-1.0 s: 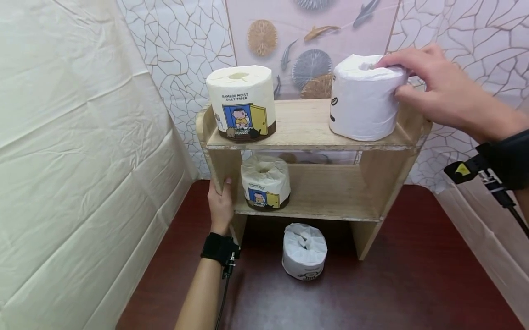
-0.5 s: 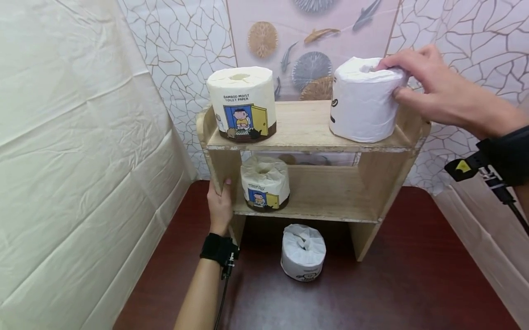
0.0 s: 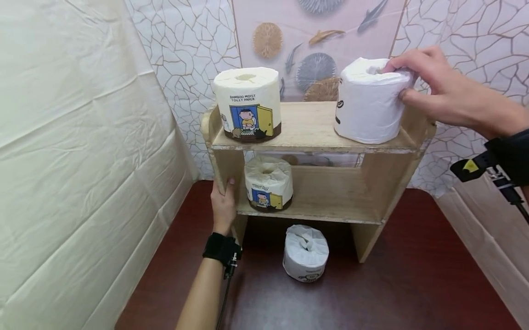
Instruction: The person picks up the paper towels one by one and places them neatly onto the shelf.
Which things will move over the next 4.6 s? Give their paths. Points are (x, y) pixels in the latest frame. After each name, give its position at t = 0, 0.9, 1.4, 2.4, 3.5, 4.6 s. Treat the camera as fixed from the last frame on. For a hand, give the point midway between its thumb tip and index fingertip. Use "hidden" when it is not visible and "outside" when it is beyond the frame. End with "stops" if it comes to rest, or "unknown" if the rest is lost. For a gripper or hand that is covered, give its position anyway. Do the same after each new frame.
right hand: (397, 88) (392, 82) (386, 80) (381, 80) (375, 83) (413, 82)

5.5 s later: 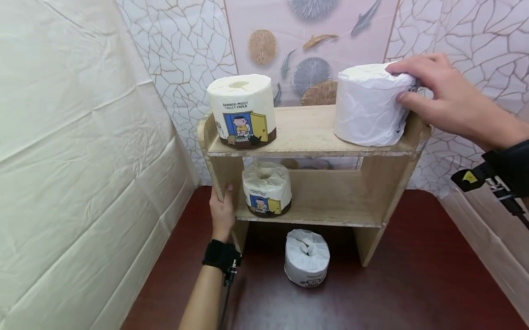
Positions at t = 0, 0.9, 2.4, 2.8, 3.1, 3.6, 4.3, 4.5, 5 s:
white-wrapped toilet paper roll: (374, 105) (374, 101) (367, 97) (362, 100) (360, 105) (361, 106) (367, 105) stops
right hand: (396, 86) (396, 85) (378, 80) (372, 84) (364, 88) (364, 87) (396, 79) (393, 83) (393, 85)

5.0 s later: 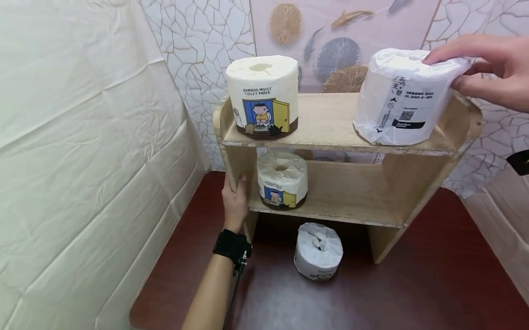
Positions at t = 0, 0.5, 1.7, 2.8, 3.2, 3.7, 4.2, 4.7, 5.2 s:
white-wrapped toilet paper roll: (407, 96) (407, 95) (403, 82) (401, 94) stops
right hand: (440, 73) (439, 77) (425, 68) (418, 80) (431, 79) (438, 78) stops

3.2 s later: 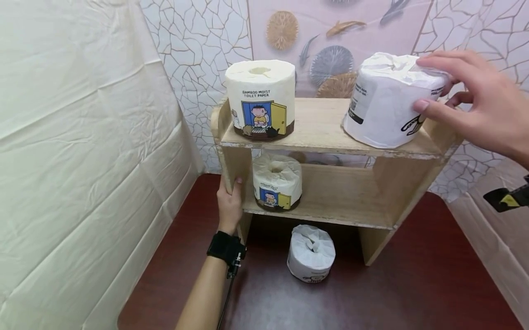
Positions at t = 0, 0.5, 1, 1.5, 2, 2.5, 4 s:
right hand: (419, 87) (426, 86) (424, 88) (424, 87) (423, 86) (420, 87) (407, 93)

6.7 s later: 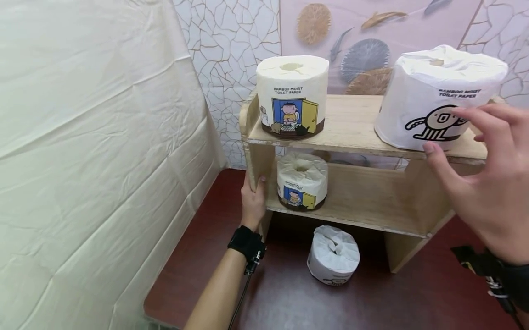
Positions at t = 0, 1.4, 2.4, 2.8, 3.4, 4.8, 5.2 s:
right hand: (448, 125) (402, 161) (388, 186) (379, 193) (368, 202) (357, 229) (358, 237)

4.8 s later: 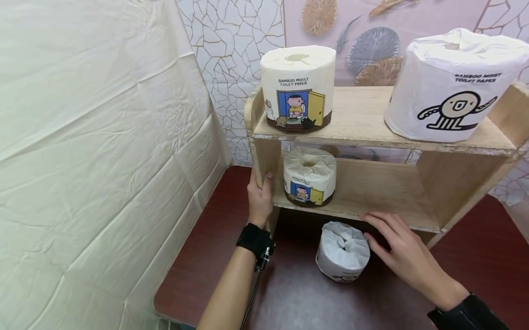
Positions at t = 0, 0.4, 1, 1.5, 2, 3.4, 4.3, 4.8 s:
right hand: (367, 225) (368, 233) (362, 240) (364, 244) (362, 251) (355, 262) (360, 263) (364, 262)

